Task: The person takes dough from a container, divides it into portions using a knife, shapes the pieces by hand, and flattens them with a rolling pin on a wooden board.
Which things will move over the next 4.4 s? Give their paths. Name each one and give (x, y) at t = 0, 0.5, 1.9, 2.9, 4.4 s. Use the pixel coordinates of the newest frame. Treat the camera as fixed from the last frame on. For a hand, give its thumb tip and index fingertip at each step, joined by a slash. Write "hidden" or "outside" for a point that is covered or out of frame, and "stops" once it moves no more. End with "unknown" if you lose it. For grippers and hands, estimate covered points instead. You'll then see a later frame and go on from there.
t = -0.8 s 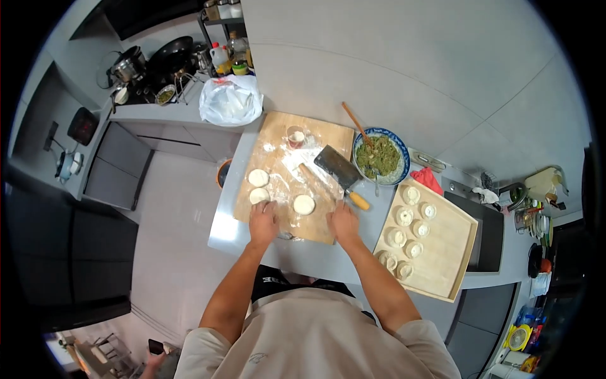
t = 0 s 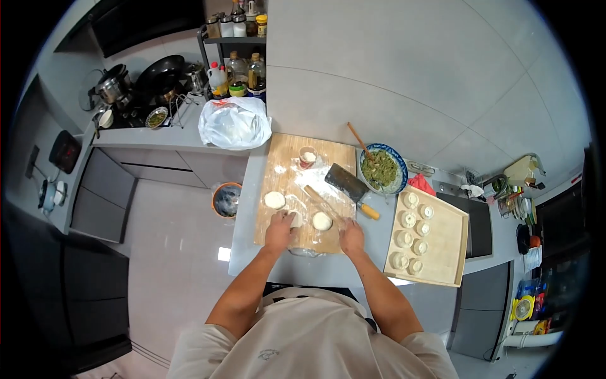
wooden rolling pin: (326, 207) (325, 192) (316, 208) (319, 204) (319, 216)
round white dough piece: (294, 219) (294, 188) (288, 175) stops
round white dough piece: (275, 200) hidden (278, 189) stops
left hand: (296, 229)/(295, 212) (298, 195)/(294, 182) (279, 198)/(276, 182) (307, 200)/(300, 184) (310, 215)/(302, 198)
right hand: (340, 230)/(344, 219) (347, 211)/(346, 200) (339, 228)/(338, 216) (329, 204)/(340, 189) (330, 214)/(335, 195)

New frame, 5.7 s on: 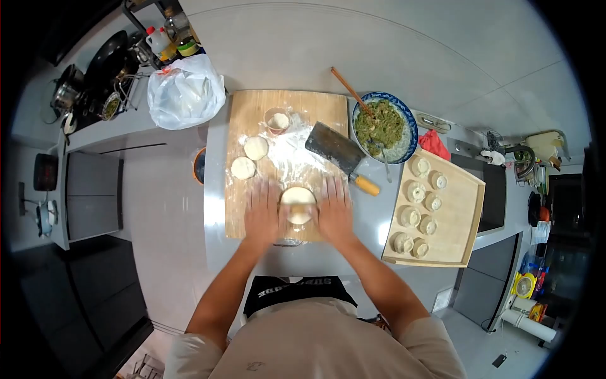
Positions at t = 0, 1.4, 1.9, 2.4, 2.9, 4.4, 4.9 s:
wooden rolling pin: (298, 208) (296, 202) (298, 205) (301, 226) (296, 187) (295, 192) (296, 194)
left hand: (287, 207)/(272, 183) (283, 198)/(267, 173) (287, 204)/(275, 181) (279, 212)/(277, 202) (280, 167)/(263, 143) (277, 170)/(259, 148) (283, 179)/(264, 157)
right hand: (311, 207)/(326, 181) (309, 194)/(326, 167) (312, 198)/(322, 173) (329, 234)/(326, 225) (310, 164)/(327, 139) (311, 168)/(327, 146) (309, 178)/(323, 155)

